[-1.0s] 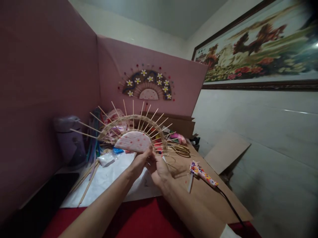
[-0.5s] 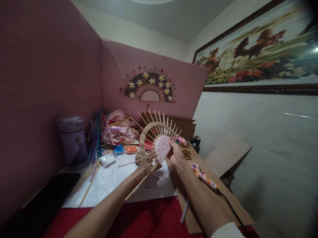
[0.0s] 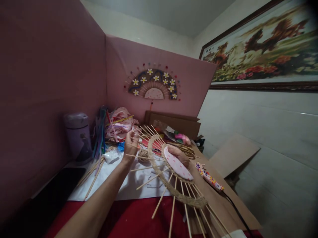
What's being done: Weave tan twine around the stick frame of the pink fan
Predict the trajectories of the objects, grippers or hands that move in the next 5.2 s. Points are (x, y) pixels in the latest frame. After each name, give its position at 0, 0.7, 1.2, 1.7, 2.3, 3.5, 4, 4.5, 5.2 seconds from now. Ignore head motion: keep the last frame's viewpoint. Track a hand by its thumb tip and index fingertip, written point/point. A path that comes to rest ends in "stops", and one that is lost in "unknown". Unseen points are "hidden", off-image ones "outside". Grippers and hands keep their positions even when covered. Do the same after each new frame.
pink fan with stick frame: (172, 169) (162, 171) (159, 172) (160, 173) (162, 174) (160, 173) (161, 173) stops
left hand: (140, 134)/(137, 132) (148, 141)/(147, 139) unknown
right hand: (167, 147)/(166, 149) (164, 148)/(164, 148) (161, 140)/(161, 133) (157, 140)/(160, 132) (159, 140)/(160, 133) (158, 147)/(161, 136) (159, 147)/(162, 137) (161, 150)/(164, 152) (161, 149)/(164, 152)

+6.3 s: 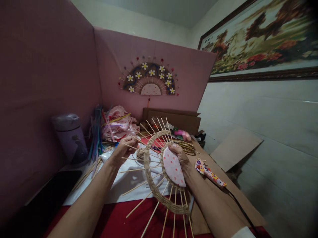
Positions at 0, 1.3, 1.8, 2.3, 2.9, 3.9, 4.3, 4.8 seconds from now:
tan twine: (139, 142) (128, 139) (138, 148) (137, 147) (132, 143) (132, 140) (137, 149) (138, 149)
left hand: (139, 139)/(137, 144) (128, 133)/(122, 139) (141, 148)/(136, 151) (140, 148)/(132, 151) (131, 137)/(131, 139) (132, 137)/(131, 140) (141, 152)/(137, 153) (141, 151)/(136, 152)
right hand: (169, 144)/(170, 147) (167, 145)/(171, 149) (170, 144)/(175, 148) (170, 144)/(174, 148) (169, 144)/(173, 147) (172, 142)/(175, 146) stops

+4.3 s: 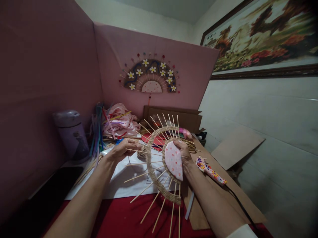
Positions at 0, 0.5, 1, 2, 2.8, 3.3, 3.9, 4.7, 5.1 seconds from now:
left hand: (141, 149)/(138, 150) (141, 148)/(137, 149) (141, 146)/(136, 148) (138, 141)/(135, 145) (137, 140)/(135, 144) (139, 141)/(136, 146) (141, 145)/(140, 146) (142, 145)/(140, 145) (142, 146)/(143, 148)

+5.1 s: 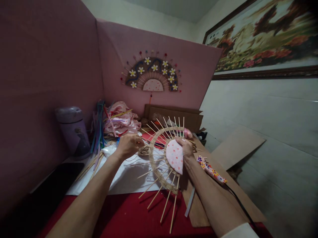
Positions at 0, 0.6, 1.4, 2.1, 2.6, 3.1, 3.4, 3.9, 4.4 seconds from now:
pink fan with stick frame: (170, 158) (171, 156) (173, 154) stops
left hand: (143, 144)/(143, 145) (145, 145)/(147, 147) (146, 136)/(144, 144) (138, 129)/(145, 145) (141, 132)/(149, 149) (143, 134)/(151, 150) (148, 139)/(150, 149) (149, 147)/(149, 149) (146, 146)/(146, 147)
right hand: (176, 137)/(179, 140) (178, 137)/(181, 140) (179, 136)/(182, 136) stops

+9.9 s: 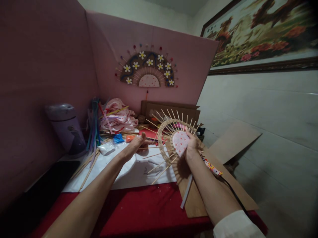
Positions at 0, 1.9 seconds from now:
left hand: (145, 133)/(155, 145) (152, 139)/(156, 149)

